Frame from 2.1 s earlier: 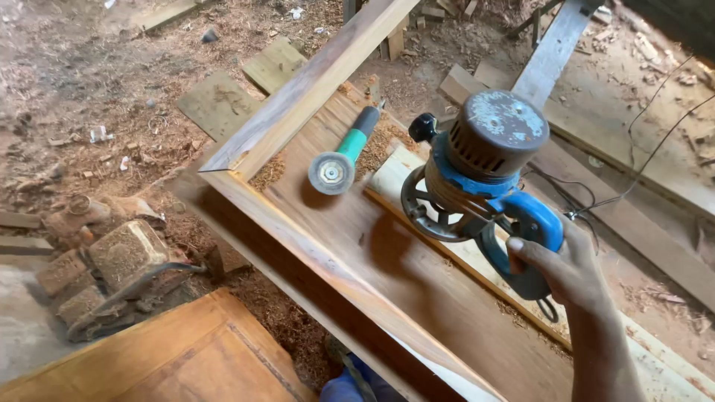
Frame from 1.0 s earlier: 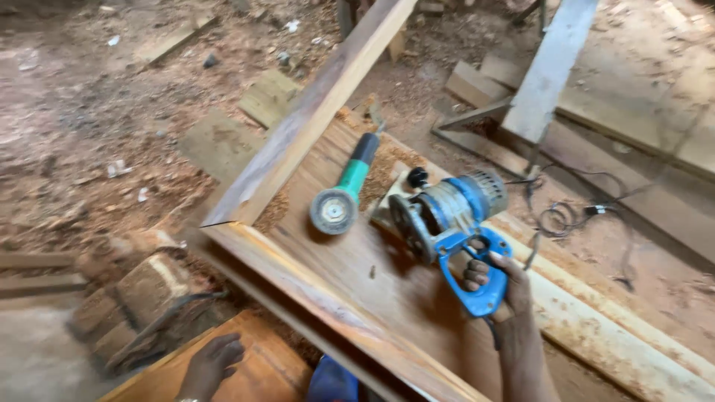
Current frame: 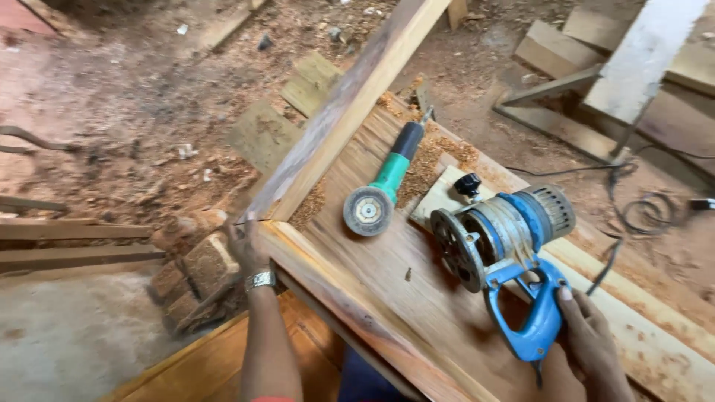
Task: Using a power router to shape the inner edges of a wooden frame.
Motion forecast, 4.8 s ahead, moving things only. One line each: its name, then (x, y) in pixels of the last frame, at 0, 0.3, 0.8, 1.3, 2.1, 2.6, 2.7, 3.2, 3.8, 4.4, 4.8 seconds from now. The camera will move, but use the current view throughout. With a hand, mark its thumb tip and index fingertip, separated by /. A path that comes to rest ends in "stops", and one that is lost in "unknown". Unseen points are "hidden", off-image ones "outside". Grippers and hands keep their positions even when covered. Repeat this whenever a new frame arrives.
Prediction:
blue power router: (503, 237) (509, 214) stops
left hand: (248, 215)/(242, 209) (243, 221)/(250, 224) (218, 212)/(240, 205) (217, 204)/(231, 201) (207, 230)/(218, 212) (244, 243)/(218, 217) (252, 240)/(218, 216) (259, 233)/(223, 209) (263, 234)/(226, 206) (261, 230)/(247, 184) (307, 225)/(278, 197)
right hand: (566, 294)/(549, 288) (629, 248)/(635, 246) (262, 174)/(247, 157) (257, 175)/(259, 167) (262, 200)/(235, 154) (211, 196)/(228, 188) (207, 195)/(227, 190) (217, 228)/(218, 198) (214, 220)/(216, 197) (500, 189)/(498, 185) (600, 323)/(599, 312)

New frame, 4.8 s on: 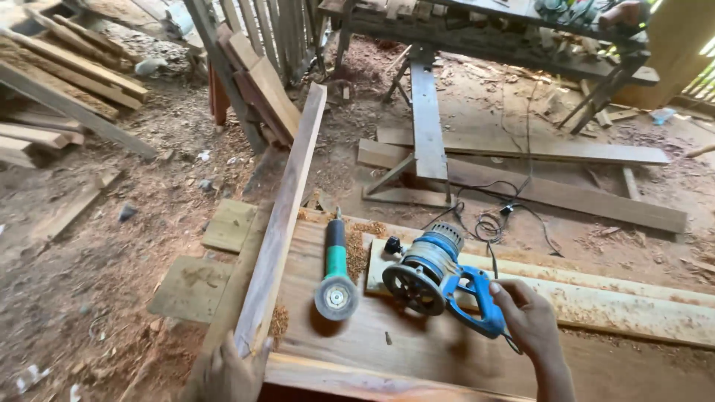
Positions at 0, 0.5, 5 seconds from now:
left hand: (268, 343)/(228, 332) (222, 355)/(232, 345) outside/(193, 372)
right hand: (494, 287)/(490, 283) (459, 388)/(460, 365) unknown

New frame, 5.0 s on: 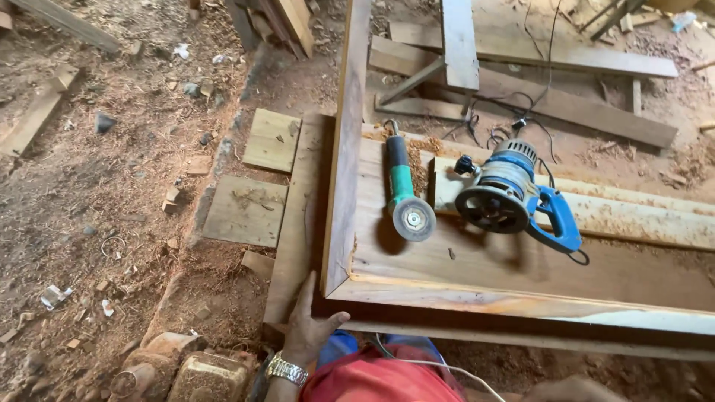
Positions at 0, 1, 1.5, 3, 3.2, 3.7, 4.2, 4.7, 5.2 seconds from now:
blue power router: (505, 190) (512, 193) (516, 186) (359, 200) (361, 201) (353, 203) (357, 199) (362, 198) (363, 192)
left hand: (348, 314)/(312, 272) (329, 270)/(319, 258) (324, 280)/(315, 270) (376, 285)/(364, 285) (379, 290)/(364, 287) (379, 293)/(365, 289) (379, 295)/(365, 290) (378, 290)/(360, 285) (378, 289)/(359, 281)

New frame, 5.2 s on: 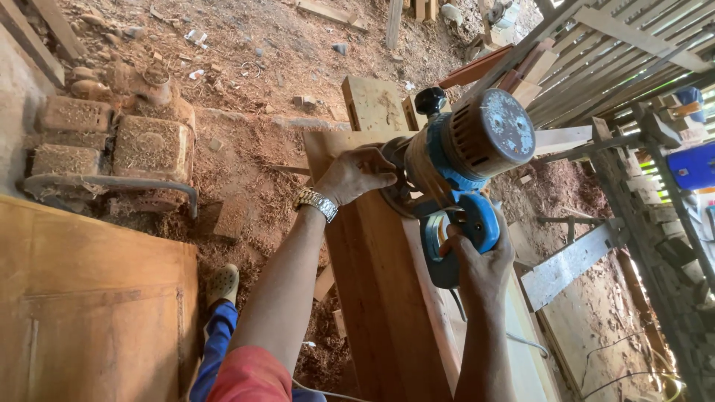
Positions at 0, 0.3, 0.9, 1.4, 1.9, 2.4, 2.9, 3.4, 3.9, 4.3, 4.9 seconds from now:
blue power router: (460, 156) (459, 154) (457, 152) (457, 150) (456, 153) (459, 153) (461, 156) (464, 158) (466, 159) (469, 157) (543, 168)
left hand: (396, 184)/(390, 173) (395, 182)/(391, 169) (392, 183)/(391, 169) (391, 181)/(390, 169) (389, 182)/(391, 170) (390, 181)/(380, 147) (394, 184)/(379, 145) (396, 184)/(379, 145) (400, 184)/(378, 147) (399, 185)/(380, 149) (344, 165)/(350, 158)
right hand: (455, 233)/(467, 201) (455, 232)/(469, 198) (452, 228)/(466, 198) (453, 229)/(465, 196) (446, 224)/(458, 197) (448, 231)/(463, 198) (451, 231)/(465, 200) (453, 233)/(471, 201) (455, 232)/(472, 202) (459, 230)/(471, 201) (520, 231)/(551, 209)

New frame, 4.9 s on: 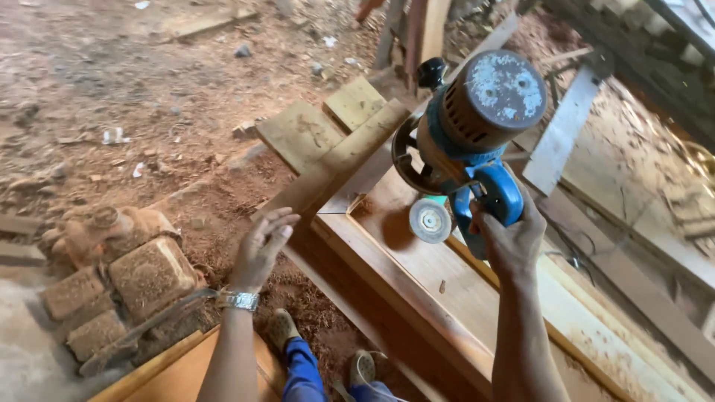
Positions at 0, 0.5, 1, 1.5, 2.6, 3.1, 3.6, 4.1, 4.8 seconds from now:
blue power router: (469, 134) (488, 122) (493, 104) (490, 108) (485, 109) (485, 113) (485, 114) stops
left hand: (290, 227)/(293, 210) (386, 159)/(387, 138) (444, 124)/(444, 101) (447, 120)/(447, 114) (441, 120)/(439, 116) (441, 124)/(439, 119) (441, 127)/(438, 122) (439, 130)/(436, 124) (437, 133)/(434, 128)
right hand: (476, 208)/(495, 170) (482, 183)/(503, 161) (486, 157)/(508, 134) (479, 152)/(498, 137) (468, 151)/(484, 143) (468, 156)/(488, 146) (466, 155)/(485, 146) (465, 156)/(482, 147) (464, 160)/(480, 152)

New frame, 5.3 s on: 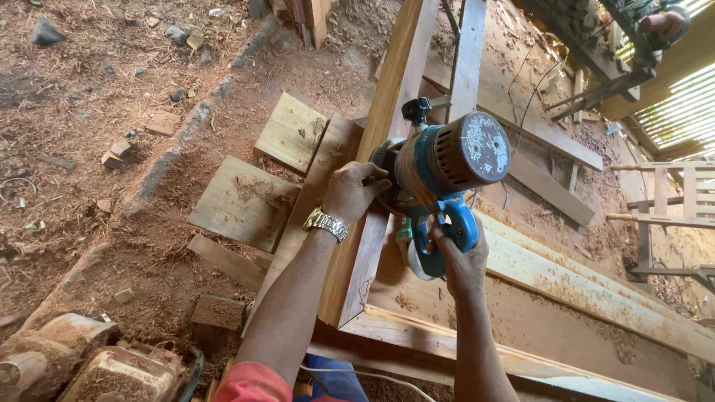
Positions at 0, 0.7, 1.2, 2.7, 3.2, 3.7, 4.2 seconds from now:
blue power router: (441, 168) (441, 170) (438, 173) (435, 192) (443, 198) (460, 204) (452, 206)
left hand: (388, 183)/(382, 173) (389, 187)/(381, 177) (388, 188)/(381, 179) (393, 194)/(389, 183) (400, 199)/(396, 187) (404, 206)/(399, 194) (399, 218)/(396, 206)
right hand: (437, 230)/(449, 208) (436, 236)/(449, 212) (433, 239)/(448, 213) (433, 257)/(448, 234) (435, 273)/(454, 241) (443, 283)/(460, 246) (439, 282)/(455, 253)

